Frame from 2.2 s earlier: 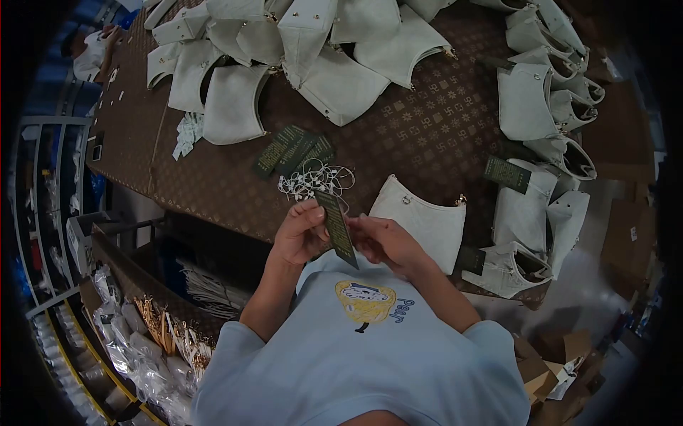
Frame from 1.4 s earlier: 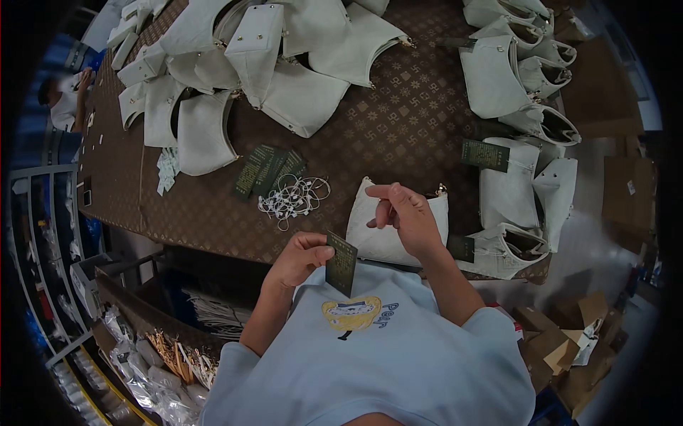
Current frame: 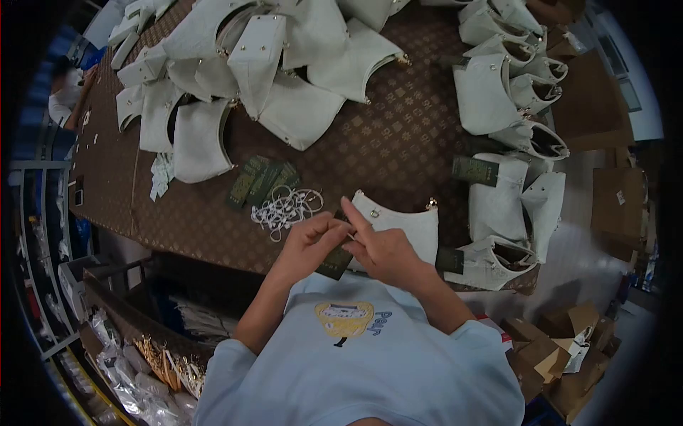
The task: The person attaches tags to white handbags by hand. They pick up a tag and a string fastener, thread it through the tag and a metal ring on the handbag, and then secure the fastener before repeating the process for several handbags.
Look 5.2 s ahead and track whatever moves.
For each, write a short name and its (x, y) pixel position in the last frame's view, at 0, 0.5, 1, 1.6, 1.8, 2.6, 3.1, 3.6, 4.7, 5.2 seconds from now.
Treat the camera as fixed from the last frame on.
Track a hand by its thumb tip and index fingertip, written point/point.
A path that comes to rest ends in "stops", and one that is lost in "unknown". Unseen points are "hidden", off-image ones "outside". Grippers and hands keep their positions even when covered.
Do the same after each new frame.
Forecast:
white handbag: (403, 229) (403, 229) (403, 229) (403, 229) (403, 229) (403, 229) (403, 229) (403, 229) (389, 240) (388, 241)
dark green tag: (338, 253) (339, 256) (349, 205) (348, 226) (349, 226) (359, 267) (375, 272) (374, 252) (362, 227) (362, 229)
white string fastener: (351, 236) (347, 229) (385, 196) (353, 213) (352, 214) (366, 228) (344, 217) (388, 226) (376, 215) (377, 209)
left hand: (345, 232)/(349, 232) (342, 228)/(345, 233) (308, 231)/(305, 187) (330, 229)/(331, 201) (334, 236)/(335, 203) (340, 246)/(360, 232) (336, 216)/(341, 215) (382, 227)/(384, 219) (369, 204)/(377, 198) (376, 204)/(380, 202)
right hand: (344, 248)/(346, 199) (349, 235)/(352, 228) (377, 206)/(376, 206) (358, 219)/(361, 212) (357, 217)/(363, 213) (366, 236)/(369, 233) (400, 258)/(398, 257) (389, 236)/(388, 229) (379, 219)/(393, 185) (380, 215)/(387, 182)

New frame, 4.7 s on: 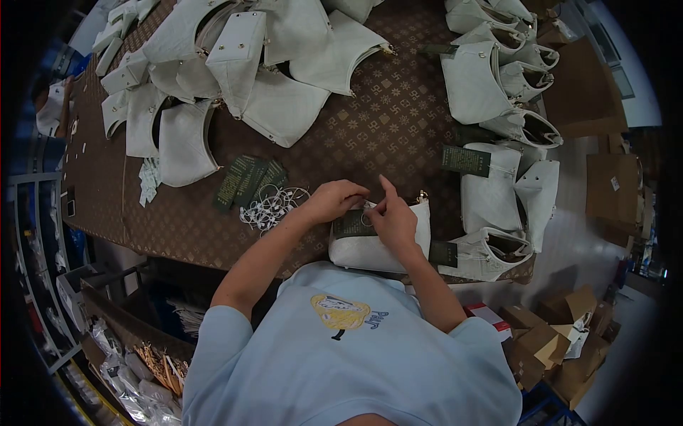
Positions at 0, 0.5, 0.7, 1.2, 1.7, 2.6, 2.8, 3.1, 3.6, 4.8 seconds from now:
dark green tag: (352, 224) (352, 225) (352, 225) (352, 225) (352, 225) (369, 235) (355, 235) (360, 236) (322, 229) (347, 241)
left hand: (358, 199)/(366, 193) (365, 199)/(370, 197) (364, 199)/(370, 193) (364, 200)/(368, 193) (367, 193)/(370, 185) (360, 250)/(360, 222) (350, 252)/(356, 225) (366, 243)/(356, 226) (359, 246)/(351, 234) (357, 207)/(358, 204)
right hand: (369, 214)/(381, 179) (369, 210)/(376, 176) (370, 210)/(375, 177) (369, 211)/(375, 178) (366, 203)/(376, 178) (373, 200)/(372, 201) (373, 201)/(372, 204) (366, 210)/(367, 209) (365, 212)/(368, 210) (359, 216)/(357, 217)

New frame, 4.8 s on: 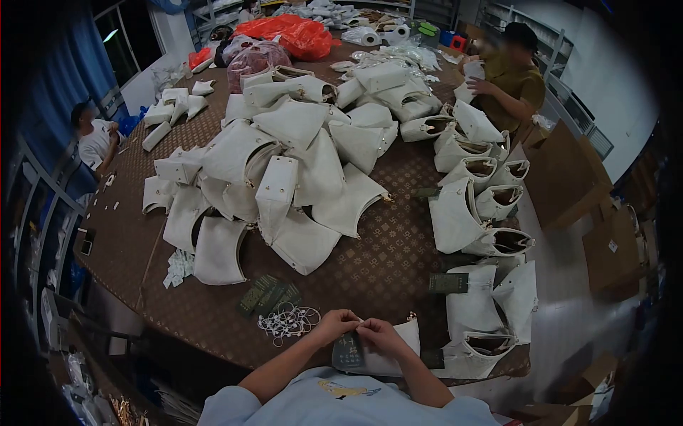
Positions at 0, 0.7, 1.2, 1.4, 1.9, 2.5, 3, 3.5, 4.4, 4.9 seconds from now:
white handbag: (382, 351) (382, 351) (382, 351) (382, 351) (382, 351) (382, 351) (382, 351) (376, 349) (430, 235) (419, 232)
dark green tag: (348, 350) (369, 343) (366, 346) (368, 344) (367, 342) (367, 352) (367, 353) (371, 349) (405, 208) (401, 207)
left hand: (358, 324)/(359, 322) (347, 332)/(355, 324) (345, 329)/(345, 325) (357, 332)/(357, 326) (348, 326)/(351, 321) (347, 327)/(350, 321) (348, 332)/(351, 327) (349, 333)/(353, 329) (319, 307)/(313, 291) (289, 199)/(262, 169)
right hand: (359, 329)/(358, 330) (364, 330)/(366, 328) (366, 323)/(370, 321) (362, 321)/(363, 320) (360, 328)/(361, 327) (358, 327)/(358, 326) (357, 330)/(359, 330) (370, 326)/(377, 316) (439, 246)/(456, 242) (410, 260)/(427, 243)

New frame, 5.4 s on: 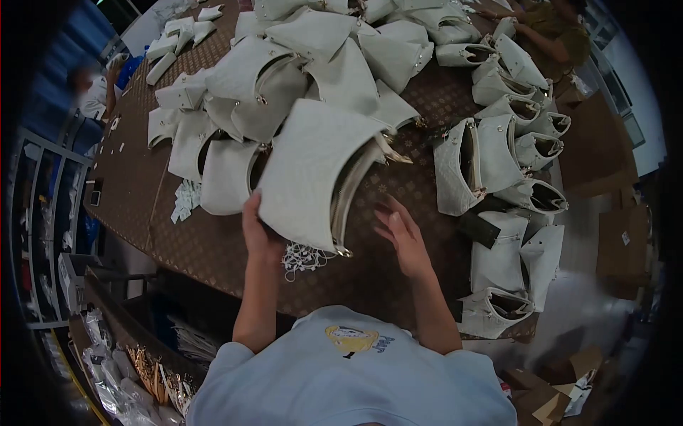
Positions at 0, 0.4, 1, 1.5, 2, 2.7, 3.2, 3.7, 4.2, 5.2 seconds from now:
white handbag: (318, 176) (392, 281) (381, 284) (390, 277) stops
dark green tag: hidden (265, 224) (263, 222) (286, 235) (295, 279) (321, 280) (344, 309) (344, 309) (356, 318) (363, 321)
white string fastener: hidden hidden hidden hidden (324, 257) (327, 272) (330, 285) (325, 283) (343, 290) (365, 282)
left hand: (255, 191)/(275, 179) (337, 264)/(360, 284) (269, 230)/(253, 219) (279, 235)/(277, 237) (293, 281)/(293, 270) (310, 269)/(318, 265) (334, 306)/(340, 303) (332, 302)/(338, 300) (344, 311)/(350, 310) (352, 314)/(361, 312)
right hand: (389, 214)/(392, 195) (432, 264)/(431, 249) (411, 251)/(424, 240) (333, 261)/(334, 250) (325, 266)/(333, 264) (332, 288)/(332, 280) (344, 279)/(329, 290) (365, 284)/(360, 295) (391, 254)/(377, 264) (391, 258)/(374, 258)

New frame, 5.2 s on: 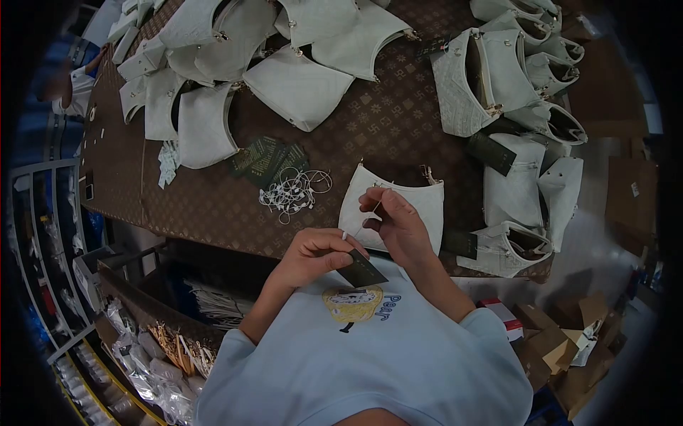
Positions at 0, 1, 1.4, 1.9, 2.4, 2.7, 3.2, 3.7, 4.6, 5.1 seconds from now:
dark green tag: (361, 271) (350, 226) (347, 232) (349, 232) (350, 250) (349, 259) (378, 252) stops
white string fastener: (360, 222) (355, 223) (351, 215) (357, 207) (361, 216) (359, 230) (367, 223) (387, 201) (379, 187) (383, 202)
left hand: (347, 261)/(357, 258) (349, 225)/(351, 217) (344, 219)/(348, 213) (346, 222)/(341, 201) (348, 235)/(353, 213) (361, 233)/(372, 226) (357, 212)/(359, 211) (374, 189)/(377, 177) (371, 181)/(382, 177) (372, 171)/(377, 166)
right hand: (389, 189)/(369, 191) (356, 231)/(362, 234) (356, 222)/(362, 217) (359, 210)/(367, 208) (365, 219)/(365, 217) (374, 230)/(374, 235) (392, 245)/(396, 233) (389, 208)/(390, 195) (379, 191)/(404, 153) (379, 177)/(388, 156)

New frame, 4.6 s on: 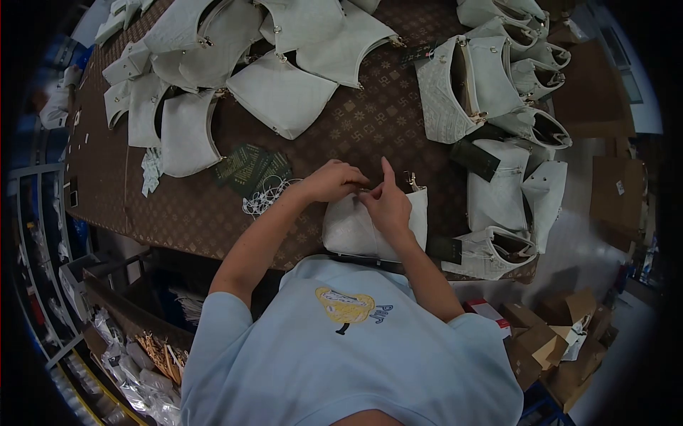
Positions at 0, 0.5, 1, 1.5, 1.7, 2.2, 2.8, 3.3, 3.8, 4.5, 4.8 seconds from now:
dark green tag: (363, 261) (363, 261) (354, 259) (352, 261) (351, 262) (359, 251) (362, 241) stops
white string fastener: (363, 195) (367, 210) (366, 213) (366, 218) (365, 207) (353, 204) stops
left hand: (355, 189)/(366, 185) (356, 179)/(361, 174) (352, 174)/(348, 166) (371, 259)/(373, 254) (363, 226)/(363, 219) (347, 203)/(348, 199) (345, 207)/(347, 203) (345, 208)/(348, 204) (347, 210)/(351, 206) stops
right hand: (363, 199)/(387, 161) (363, 185)/(372, 163) (361, 182)/(360, 180) (359, 186)/(360, 185) (362, 186)/(361, 186) (360, 207)/(361, 203) (357, 208)/(358, 205) (358, 209)/(359, 205) (358, 211)/(360, 207) (359, 212)/(359, 206) (361, 219)/(357, 207)

